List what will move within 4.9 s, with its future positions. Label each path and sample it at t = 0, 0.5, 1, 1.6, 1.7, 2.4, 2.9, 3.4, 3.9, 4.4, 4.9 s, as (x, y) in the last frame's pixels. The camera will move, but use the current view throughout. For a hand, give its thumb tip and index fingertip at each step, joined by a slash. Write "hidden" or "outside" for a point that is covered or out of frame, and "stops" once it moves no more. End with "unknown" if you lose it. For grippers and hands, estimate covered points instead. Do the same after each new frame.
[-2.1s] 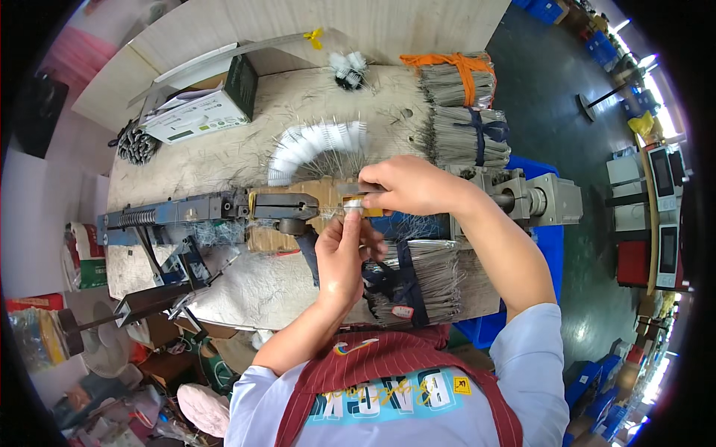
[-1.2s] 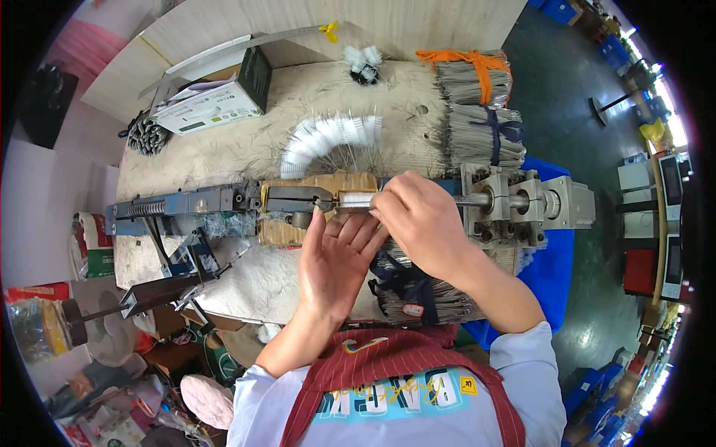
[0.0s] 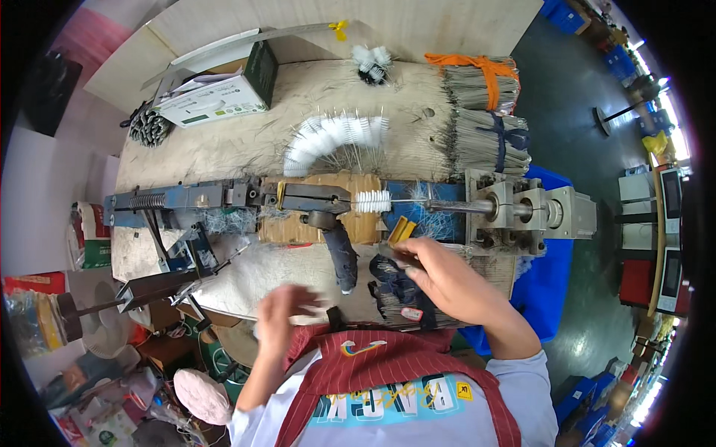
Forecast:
flat steel comb plate: (403, 256) (400, 233) (397, 209) (353, 129) (352, 127) (507, 275) (440, 244) (353, 206) (331, 200) (332, 189) (338, 265)
yellow bristle holder: (402, 231) (402, 231) (402, 231) (402, 231) (402, 231) (399, 223) (382, 228) stops
black wrapped clamp handle: (342, 257) (345, 250) (340, 253) (334, 243) (318, 250) (318, 250) (318, 250) (318, 250) (333, 249) (304, 264) (324, 247)
white bristle brush: (373, 201) (373, 201) (369, 201) (342, 124) hidden hidden hidden hidden hidden hidden hidden
folded metal wire: hidden hidden hidden hidden hidden (478, 273) (411, 180) hidden hidden hidden (399, 199)
left hand: (283, 284)/(307, 291) (206, 320)/(208, 323) (356, 290)/(362, 275) (354, 283)/(356, 274) (391, 266)/(396, 251) (414, 250)/(420, 237) (396, 179)/(391, 173) (296, 213)/(298, 208) (337, 240)/(342, 237) (304, 282)/(310, 283) (346, 269)/(330, 252)
right hand: (408, 275)/(406, 249) (340, 278)/(354, 257) (416, 209)/(416, 202) (364, 145)/(375, 145) (363, 142)/(373, 139) (501, 282)/(508, 269) (454, 176)/(452, 162) (370, 212)/(376, 202) (344, 206)/(354, 197) (348, 202)/(357, 197) (344, 265)/(352, 255)

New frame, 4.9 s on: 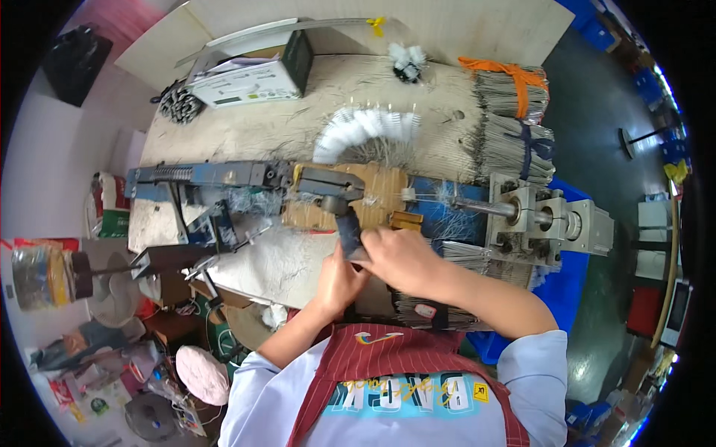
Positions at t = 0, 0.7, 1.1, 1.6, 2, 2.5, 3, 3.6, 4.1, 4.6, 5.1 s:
flat steel comb plate: (360, 255) (420, 232) (483, 206) (430, 209) (409, 179) (402, 176) (423, 181) (424, 183) (386, 193) (392, 225) (397, 251)
yellow bristle holder: (407, 221) (410, 245) (463, 210) (411, 208) (414, 198) (410, 199) (392, 193) (393, 191) (383, 194) (414, 213) (414, 213)
white bristle brush: hidden hidden (436, 216) (399, 194) (398, 194) (400, 198) (391, 198) (392, 194) (384, 192) (404, 193) (404, 193)
metal bristle dispenser lever: (210, 286) (210, 286) (210, 286) (210, 286) (210, 286) (210, 286) (210, 286) (210, 286) (210, 286) (210, 286) (184, 287)
left hand: (366, 261)/(352, 242) (255, 244)/(266, 252) (433, 222)/(434, 244) (398, 198)/(411, 213) (394, 200)/(408, 214) (389, 197)/(411, 200) (348, 193)/(395, 197) (357, 194)/(395, 193) (352, 193)/(393, 194) (420, 237)/(419, 216) (182, 301)/(190, 304)
right hand: (366, 256)/(375, 247) (421, 243)/(422, 229) (470, 213)/(473, 197) (439, 215)/(438, 198) (416, 193)/(418, 183) (413, 199)/(426, 191) (440, 197)/(444, 182) (444, 203)/(448, 189) (415, 228)/(411, 194) (440, 247)/(434, 222) (391, 269)/(401, 249)

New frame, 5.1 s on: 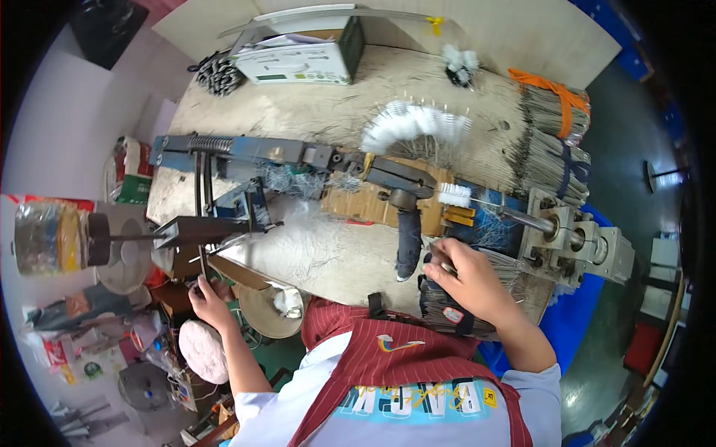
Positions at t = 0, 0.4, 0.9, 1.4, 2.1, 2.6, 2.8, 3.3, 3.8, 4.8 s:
flat steel comb plate: (434, 250) (449, 237) (470, 219) (463, 130) (526, 295) (522, 215) (497, 194) (418, 182) (404, 181) (393, 250)
black wrapped clamp handle: (408, 245) (428, 243) (372, 237) (401, 226) (383, 236) (383, 236) (383, 236) (383, 236) (388, 233) (399, 227)
white bristle brush: (454, 194) (454, 194) (450, 195) (449, 119) hidden hidden hidden hidden hidden hidden
metal bristle dispenser lever: (204, 264) (236, 263) stops
folded metal wire: hidden hidden hidden hidden (508, 291) (495, 208) (477, 193) hidden hidden (470, 198)
left hand: (199, 277)/(206, 281) (276, 280)/(275, 282) (373, 256)/(358, 231) (399, 250)/(408, 242) (428, 223)/(439, 207) (473, 214)/(483, 204) (466, 196)/(460, 191) (350, 199)/(348, 188) (372, 217)/(382, 211) (407, 267)/(398, 249)
right hand: (426, 268)/(437, 249) (413, 271)/(436, 250) (490, 216)/(495, 214) (471, 146)/(477, 148) (520, 300)/(529, 294) (532, 227)/(539, 215) (512, 195)/(520, 191) (426, 194)/(437, 192) (416, 194)/(425, 192) (391, 254)/(411, 238)

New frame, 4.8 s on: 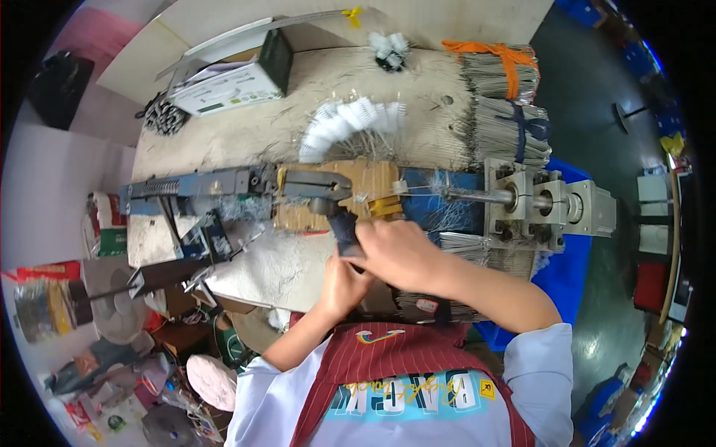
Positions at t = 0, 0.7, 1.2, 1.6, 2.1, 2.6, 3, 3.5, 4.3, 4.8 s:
flat steel comb plate: (352, 254) (419, 227) (482, 198) (442, 185) (398, 172) (393, 171) (428, 167) (392, 176) (411, 185) (415, 268)
yellow bristle holder: (386, 207) (399, 240) (462, 205) (435, 199) (409, 195) (404, 194) (379, 191) (378, 189) (413, 195) (440, 204)
white bristle brush: hidden hidden (418, 197) (394, 188) (392, 189) (393, 193) (379, 194) (380, 191) (392, 188) (392, 188)
left hand: (375, 266)/(362, 250) (247, 246)/(259, 249) (414, 201)/(425, 219) (389, 196)/(400, 202) (390, 195)/(406, 211) (378, 193)/(403, 188) (335, 195)/(386, 188) (337, 196)/(383, 190) (419, 217)/(419, 204) (210, 307)/(227, 315)
right hand: (350, 258)/(368, 238) (413, 236)/(415, 218) (468, 201)/(469, 183) (435, 224)/(439, 213) (408, 186)/(416, 179) (411, 189)/(421, 175) (448, 180)/(439, 163) (425, 201)/(427, 184) (439, 223)/(435, 190) (406, 280)/(411, 260)

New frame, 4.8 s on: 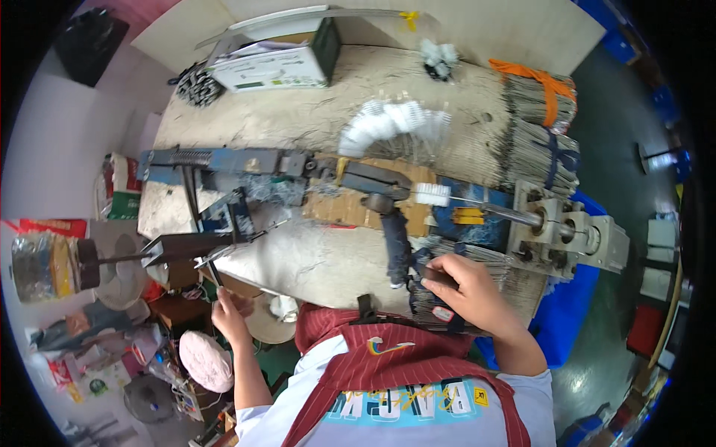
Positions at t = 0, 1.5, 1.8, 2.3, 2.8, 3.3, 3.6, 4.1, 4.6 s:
flat steel comb plate: (436, 275) (390, 125) (512, 262) (541, 276) (543, 278) (499, 184) (399, 205) (383, 196) (382, 177)
black wrapped clamp handle: (396, 248) (396, 248) (396, 248) (396, 248) (396, 248) (396, 248) (396, 248) (382, 238) (364, 251)
white bristle brush: (432, 194) (381, 114) hidden hidden hidden hidden hidden hidden hidden
folded metal wire: hidden hidden hidden (511, 264) (503, 269) (464, 194) hidden hidden hidden
left hand: (219, 288)/(236, 298) (405, 257)/(413, 248) (428, 250)/(434, 241) (449, 266)/(457, 260) (477, 272)/(486, 249) (429, 196)/(422, 188) (360, 200)/(363, 193) (390, 232)/(390, 224) (368, 279)/(365, 265)
right hand: (427, 285)/(434, 266) (405, 141)/(410, 138) (512, 270)/(521, 270) (536, 279)/(544, 277) (539, 273)/(547, 260) (501, 191)/(506, 187) (422, 206)/(425, 197) (399, 196)/(410, 190) (399, 191)/(405, 188)

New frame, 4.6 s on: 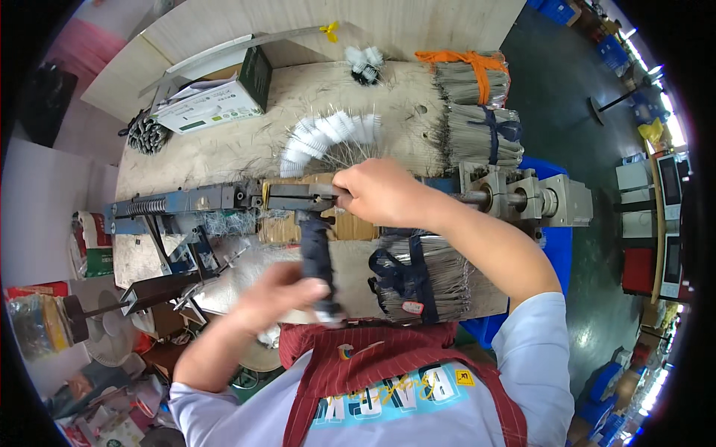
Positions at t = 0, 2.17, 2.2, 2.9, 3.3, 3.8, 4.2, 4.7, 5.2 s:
flat steel comb plate: (324, 191) (394, 188) (392, 171) (370, 182) (385, 169) (356, 205) (353, 201) (382, 227) (408, 252)
yellow bristle holder: hidden hidden hidden (378, 199) (366, 197) (355, 194) (351, 197) (366, 213) (385, 215)
black wrapped clamp handle: (318, 264) (326, 240) stops
white bristle brush: hidden (367, 198) (367, 198) (368, 199) (368, 201) (357, 195) (353, 196) (363, 198) (363, 198)
left hand: (326, 289)/(325, 278) (366, 205)/(381, 215) (366, 206)/(382, 217) (366, 206)/(383, 218) (330, 199)/(372, 196) (313, 208)/(362, 200) (315, 208)/(360, 198) (360, 215)/(376, 202) (278, 286)/(303, 296)
right hand: (342, 200)/(348, 196) (409, 190)/(411, 184) (407, 173)/(411, 170) (382, 198)/(390, 185) (394, 172)/(399, 157) (382, 211)/(391, 203) (389, 227)/(380, 194) (398, 223)/(383, 189) (411, 264)/(406, 239)

